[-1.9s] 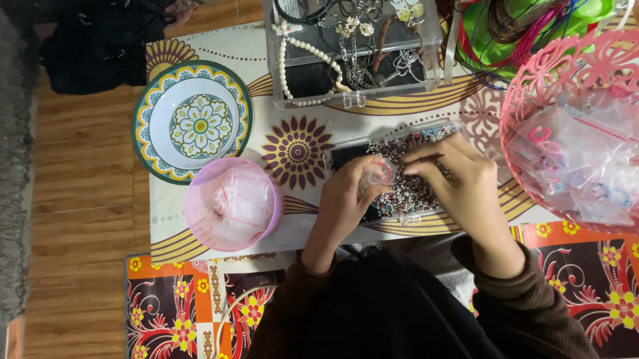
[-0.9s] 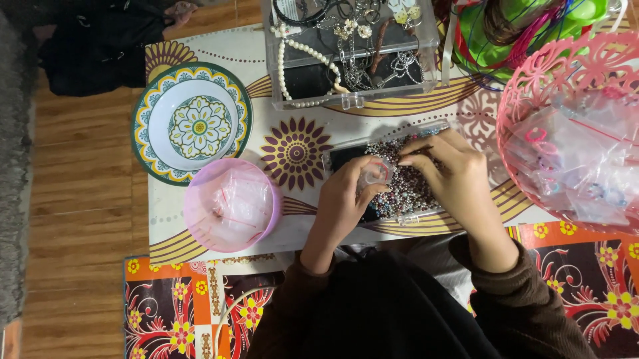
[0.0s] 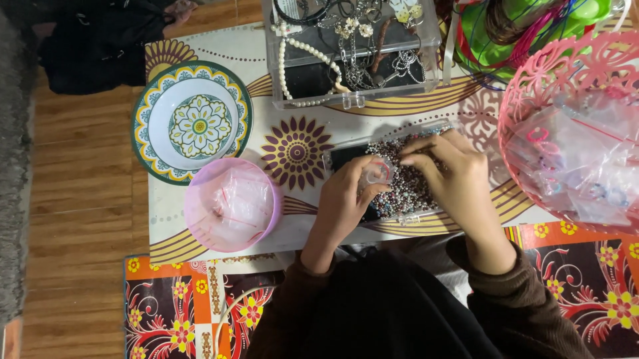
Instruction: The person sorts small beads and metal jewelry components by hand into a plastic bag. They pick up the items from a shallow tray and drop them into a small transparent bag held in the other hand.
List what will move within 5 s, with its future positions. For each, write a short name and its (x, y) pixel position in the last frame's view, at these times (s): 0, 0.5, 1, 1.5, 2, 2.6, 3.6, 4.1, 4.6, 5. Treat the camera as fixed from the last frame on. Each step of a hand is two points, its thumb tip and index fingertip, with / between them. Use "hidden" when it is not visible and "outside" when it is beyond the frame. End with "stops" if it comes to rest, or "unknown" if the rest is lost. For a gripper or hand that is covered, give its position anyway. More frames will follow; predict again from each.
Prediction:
small clear zip bag: (375, 175) (376, 174) (376, 175) (376, 176) (380, 178) (379, 176) (381, 177) (377, 178) (368, 179) (356, 195)
dark tweezers: (420, 151) (422, 145) (412, 147) (437, 145) (424, 154) (407, 163) (420, 163) (418, 179) (403, 192) (401, 192)
left hand: (392, 187)/(379, 158) (394, 190)/(380, 159) (393, 188)/(380, 160) (395, 191)/(381, 162) (395, 193)/(384, 163) (394, 190)/(381, 161) (396, 193)/(383, 162) (392, 191)/(381, 163) (385, 192)/(374, 166) (375, 206)/(369, 178)
right hand: (401, 158)/(408, 151) (408, 155)/(415, 152) (398, 157)/(409, 152) (423, 154)/(433, 151) (410, 164)/(417, 159) (393, 171)/(398, 164) (408, 173)/(414, 164) (400, 188)/(407, 182) (390, 202)/(393, 194) (388, 200)/(394, 193)

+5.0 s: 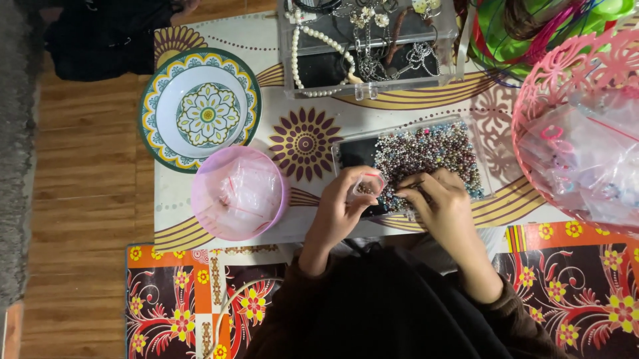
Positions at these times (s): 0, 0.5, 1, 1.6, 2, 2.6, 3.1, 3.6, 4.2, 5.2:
small clear zip bag: (366, 186) (373, 187) (378, 187) (378, 188) (378, 182) (349, 169) (360, 177) (339, 169) (358, 164) (364, 169)
dark tweezers: (411, 185) (420, 182) (435, 188) (412, 179) (440, 172) (417, 164) (408, 173) (415, 144) (397, 147) (394, 150)
left hand: (385, 198)/(380, 170) (390, 202)/(381, 170) (396, 201)/(379, 169) (394, 204)/(385, 169) (393, 193)/(384, 165) (341, 173)/(362, 150) (364, 183)/(370, 169) (330, 172)/(338, 162) (379, 174)/(355, 157) (384, 181)/(361, 161)
right hand: (398, 193)/(404, 187) (406, 189)/(410, 183) (410, 193)/(412, 184) (399, 186)/(405, 181) (416, 175)/(420, 169) (402, 176)/(408, 176) (396, 187)/(399, 182) (397, 150)/(399, 147) (381, 157)/(392, 152) (379, 160)/(388, 154)

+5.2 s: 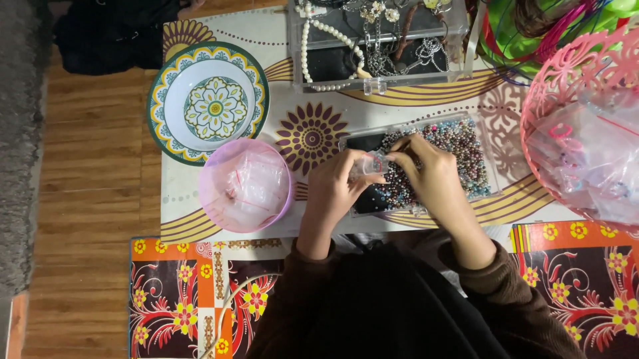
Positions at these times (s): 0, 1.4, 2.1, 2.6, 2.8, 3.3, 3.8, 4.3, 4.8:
dark tweezers: (400, 148) (413, 141) (404, 145) (405, 143) (414, 150) (396, 152) (395, 152) (419, 146) (399, 157)
right hand: (385, 157)/(394, 151) (396, 150)/(404, 144) (390, 152)/(398, 149) (391, 152)/(399, 147) (390, 156)/(400, 148) (383, 161)/(391, 157) (382, 163)/(388, 156) (398, 153)/(405, 146) (383, 168)/(391, 161)

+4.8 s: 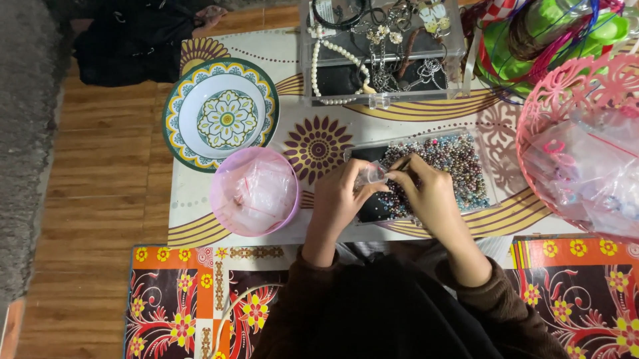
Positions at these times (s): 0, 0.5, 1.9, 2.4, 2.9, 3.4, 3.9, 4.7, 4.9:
small clear zip bag: (371, 177) (373, 175) (358, 174) (363, 177) (374, 182) (379, 186) (375, 179) stops
dark tweezers: (401, 167) (429, 156) (419, 163) (414, 154) (430, 162) (430, 163) (441, 142) (446, 163) (437, 152)
left hand: (391, 186)/(371, 169) (390, 186)/(369, 168) (379, 184)/(360, 166) (383, 187)/(366, 168) (390, 195)/(376, 173) (396, 200)/(380, 174) (386, 187)/(378, 170) (385, 196)/(373, 169) (386, 195)/(375, 169)
right hand: (386, 177)/(394, 170) (408, 157)/(414, 155) (403, 174)/(413, 176) (407, 164)/(403, 161) (416, 175)/(422, 170) (415, 173)/(420, 170) (427, 150)/(432, 147) (434, 171)/(438, 167) (420, 160)/(434, 160)

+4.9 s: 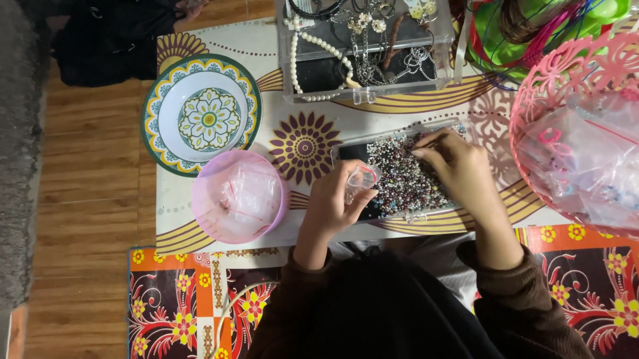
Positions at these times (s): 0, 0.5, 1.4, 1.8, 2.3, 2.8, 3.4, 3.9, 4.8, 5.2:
small clear zip bag: (361, 181) (366, 179) (364, 180) (365, 180) (375, 175) (395, 156) (389, 164) stops
dark tweezers: (428, 145) (429, 143) (423, 158) (425, 141) (422, 137) (421, 140) (435, 146) (423, 137) (416, 134) (425, 131)
left hand: (377, 192)/(365, 165) (384, 192)/(368, 167) (384, 192)/(369, 166) (384, 192)/(370, 166) (393, 187)/(377, 161) (406, 172)/(391, 145) (403, 178)/(387, 150) stops
right hand: (411, 154)/(426, 153) (412, 154)/(420, 149) (415, 171)/(416, 166) (406, 150)/(423, 152) (398, 147)/(427, 146) (405, 151)/(418, 139) (412, 154)/(425, 143) (406, 146)/(418, 135) (404, 142)/(413, 129) (410, 141)/(422, 130)

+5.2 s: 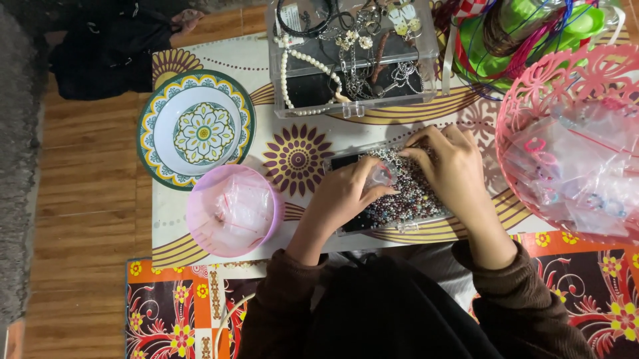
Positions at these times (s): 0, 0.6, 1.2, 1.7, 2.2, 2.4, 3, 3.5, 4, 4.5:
small clear zip bag: (379, 177) (381, 178) (383, 179) (379, 175) (381, 178) (382, 180) (385, 185) (357, 174) (368, 166) (372, 167)
dark tweezers: (415, 144) (404, 146) (415, 179) (387, 182) (384, 183) (382, 185) (441, 173) (424, 141) (418, 146) (413, 148)
left hand: (392, 190)/(376, 165) (395, 195)/(377, 168) (394, 194)/(380, 167) (390, 192)/(380, 168) (387, 186)/(374, 174) (387, 186)/(372, 174) (399, 203)/(383, 171) (368, 179)/(364, 157) (386, 179)/(377, 156) (388, 180)/(372, 156)
right hand: (401, 154)/(412, 143) (393, 155)/(403, 143) (390, 190)/(399, 174) (372, 190)/(381, 179) (368, 195)/(373, 180) (367, 198)/(371, 183) (409, 181)/(419, 169) (411, 149)/(420, 141) (406, 156)/(419, 146) (399, 157)/(413, 148)

